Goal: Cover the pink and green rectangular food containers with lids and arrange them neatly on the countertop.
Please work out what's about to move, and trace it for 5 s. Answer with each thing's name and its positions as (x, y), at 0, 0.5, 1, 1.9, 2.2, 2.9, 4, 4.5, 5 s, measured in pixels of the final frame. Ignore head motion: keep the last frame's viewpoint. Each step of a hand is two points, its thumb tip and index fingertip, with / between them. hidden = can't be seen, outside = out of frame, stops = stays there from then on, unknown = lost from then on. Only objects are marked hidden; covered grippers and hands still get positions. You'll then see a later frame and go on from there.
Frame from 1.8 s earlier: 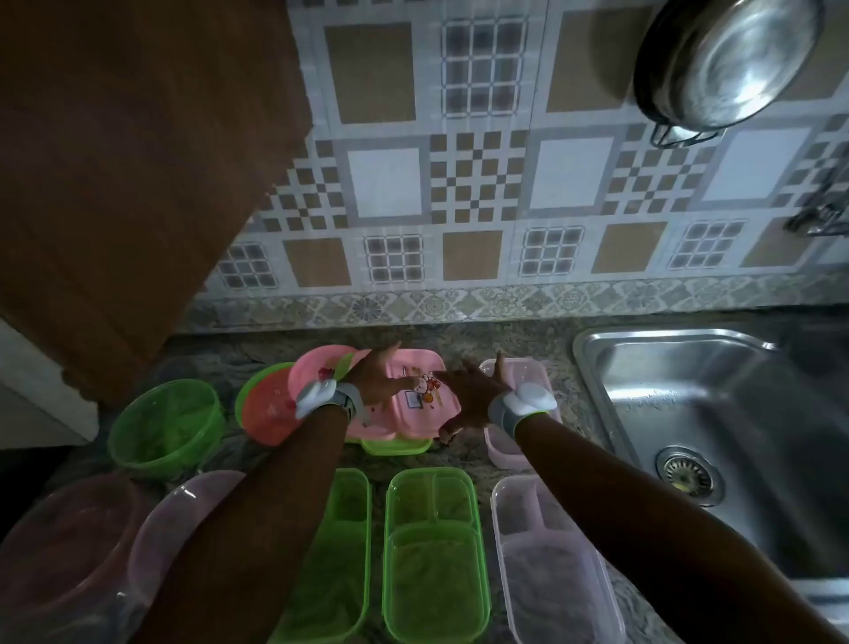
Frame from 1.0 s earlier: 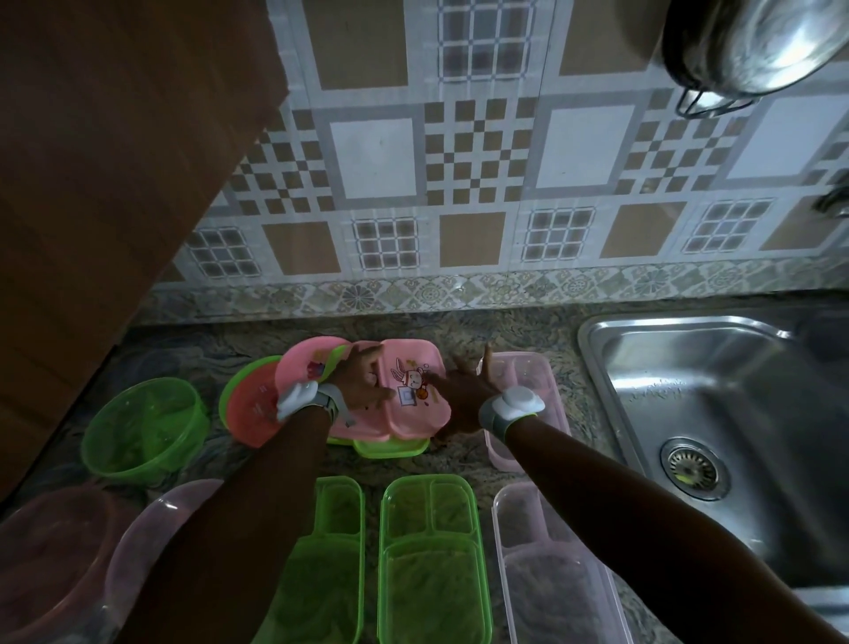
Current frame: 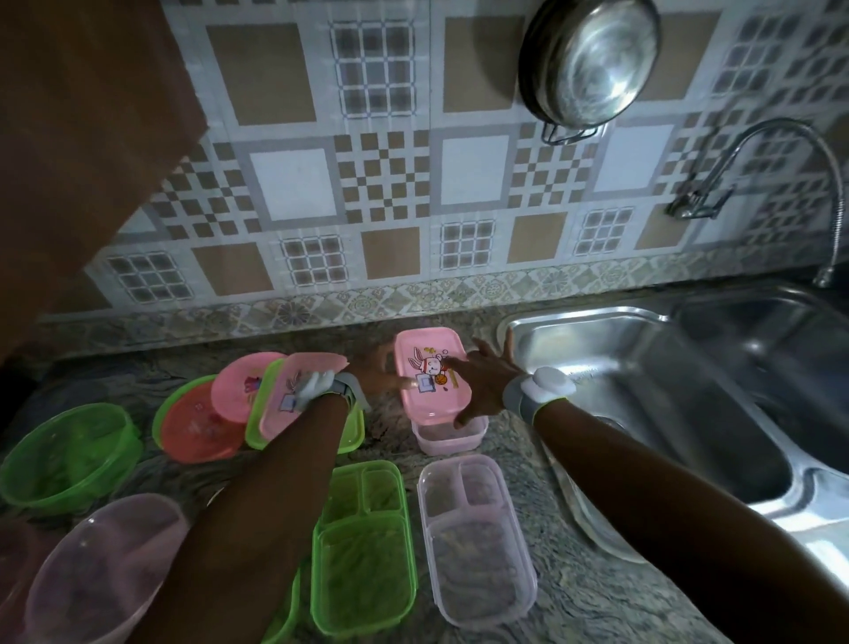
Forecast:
pink rectangular lid with rabbit picture: (432, 373) (444, 391) stops
pink rectangular lid with rabbit picture: (299, 394) (299, 394) (299, 394) (299, 394) (299, 394) (299, 394) (291, 384) (292, 375) (349, 405)
left hand: (413, 386)/(408, 348) (424, 404)/(417, 364) (423, 413)/(409, 357) unknown
right hand: (454, 424)/(442, 356) (461, 446)/(453, 375) (469, 434)/(456, 373) (470, 427)/(460, 348) (469, 430)/(456, 347) (416, 401)/(422, 326) (301, 435)/(326, 366) (309, 424)/(325, 349) (366, 452)/(375, 362)

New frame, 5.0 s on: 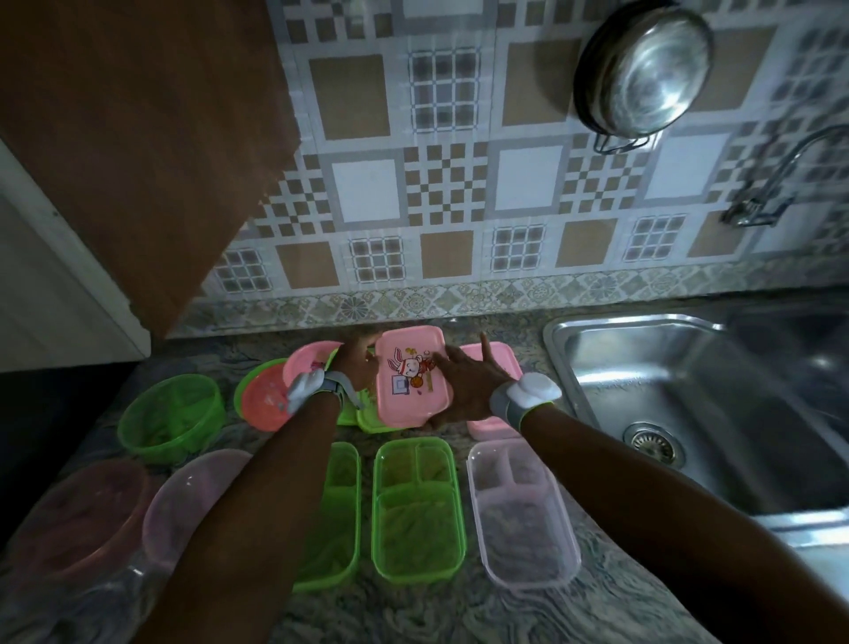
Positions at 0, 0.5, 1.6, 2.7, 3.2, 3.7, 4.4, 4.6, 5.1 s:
pink rectangular lid with rabbit picture: (413, 376) (478, 432) (521, 509) (527, 510) (521, 506) stops
green rectangular lid with giraffe picture: (374, 409) (374, 409) (374, 409) (374, 409) (374, 409) (374, 409) (385, 388) stops
left hand: (377, 357)/(381, 335) (443, 411)/(441, 380) (482, 478)/(487, 445) (500, 543)/(499, 443) (490, 554)/(492, 445) (490, 548)/(486, 443) (368, 389)/(355, 361) (371, 388)/(360, 360) (375, 400)/(355, 357)
right hand: (422, 423)/(431, 347) (496, 496)/(497, 399) (544, 577)/(540, 461) (570, 569)/(545, 450) unknown

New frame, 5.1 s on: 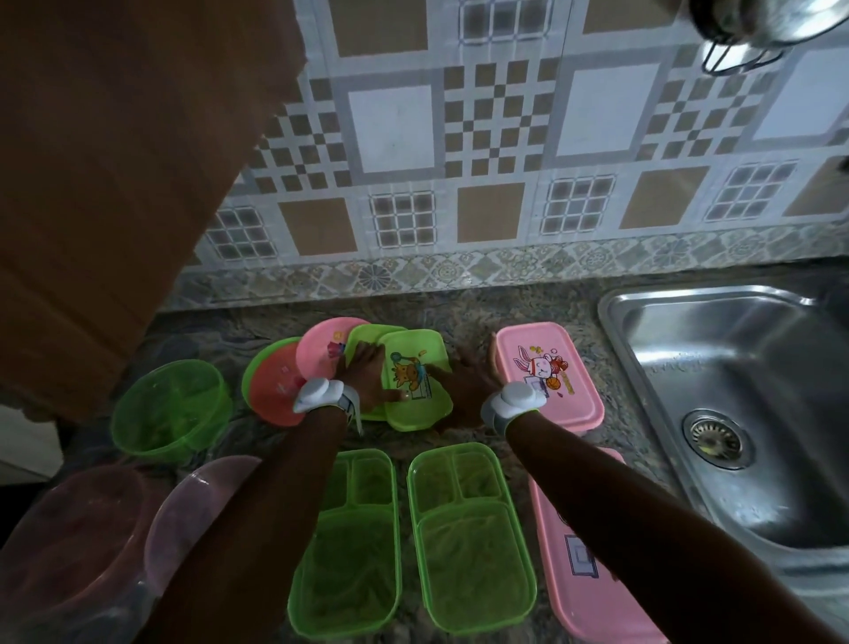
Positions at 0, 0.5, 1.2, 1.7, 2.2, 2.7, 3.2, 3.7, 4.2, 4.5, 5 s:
green rectangular lid with giraffe picture: (415, 378) (423, 352) (462, 471) (467, 533) stops
left hand: (406, 392)/(380, 339) (408, 352)/(384, 317) (431, 470)/(412, 415) (435, 529)/(414, 465) (434, 531)/(411, 466) (448, 563)/(420, 459) (445, 631)/(442, 459) (431, 601)/(431, 462) (428, 590)/(433, 454) (392, 469)/(369, 376) (354, 369)/(347, 344)
right hand: (428, 410)/(425, 359) (440, 402)/(433, 335) (487, 560)/(475, 447) (495, 636)/(477, 504) (497, 638)/(479, 509) (511, 620)/(477, 486) (497, 555)/(483, 447) (480, 575)/(464, 443) (477, 591)/(457, 441) (411, 460)/(436, 369) (384, 402)/(406, 348)

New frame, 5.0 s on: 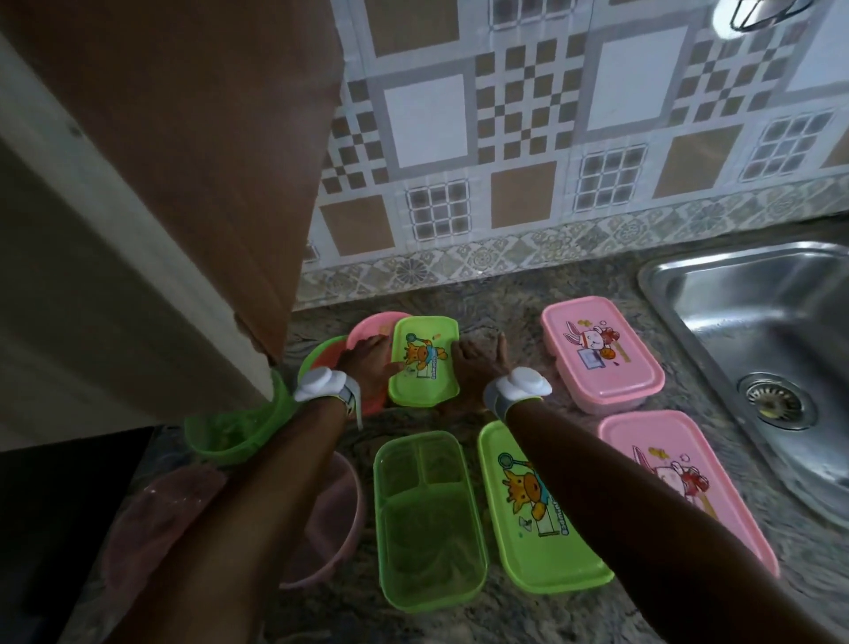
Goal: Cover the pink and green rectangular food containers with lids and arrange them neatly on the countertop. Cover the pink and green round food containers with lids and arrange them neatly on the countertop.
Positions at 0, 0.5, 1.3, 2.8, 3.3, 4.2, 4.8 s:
green rectangular lid with giraffe picture: (424, 360) (428, 357) (424, 383) (419, 501) (418, 500) (421, 497) (425, 497)
left hand: (408, 358)/(395, 336) (395, 347)/(402, 321) (377, 381)/(386, 351) (412, 544)/(389, 438) (392, 575)/(383, 444) (398, 573)/(382, 443) (381, 419)/(358, 349)
right hand: (441, 386)/(455, 334) (439, 399)/(455, 333) (442, 453)/(450, 352) (466, 593)/(453, 459) (452, 521)/(429, 436) (448, 493)/(420, 430) (423, 399)/(425, 331)

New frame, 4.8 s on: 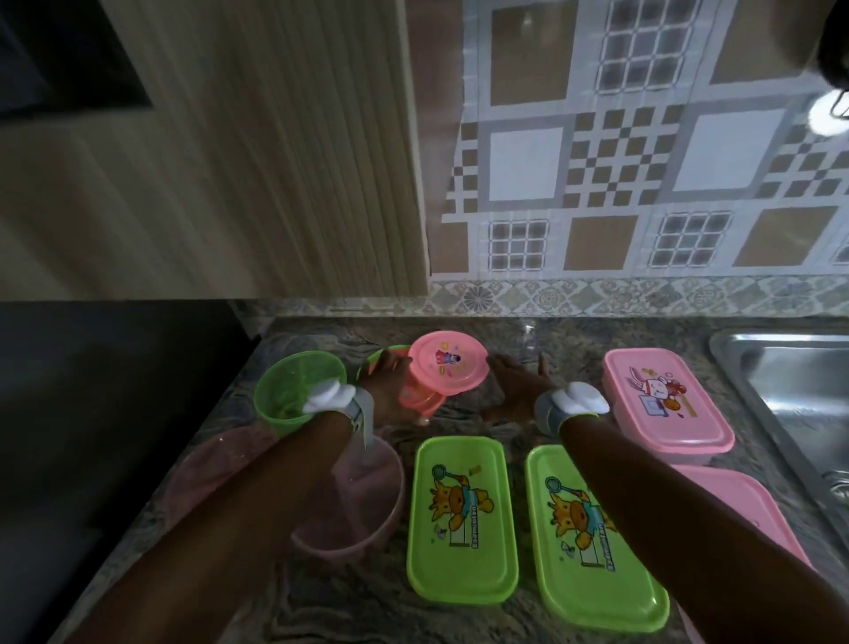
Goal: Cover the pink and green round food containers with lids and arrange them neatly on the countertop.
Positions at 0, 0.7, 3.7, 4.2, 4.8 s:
round pink lid with cartoon picture: (448, 361) (449, 363) (348, 484) stops
round coral-red lid: (415, 388) (415, 388) (415, 388) (411, 380) (412, 369)
left hand: (432, 422)/(421, 355) (430, 391)/(422, 347) (351, 480)/(337, 422) (388, 397)/(382, 351) (401, 405)/(396, 353)
right hand: (476, 414)/(487, 350) (464, 381)/(478, 335) (358, 476)/(367, 411) (428, 412)/(442, 350) (420, 401)/(444, 337)

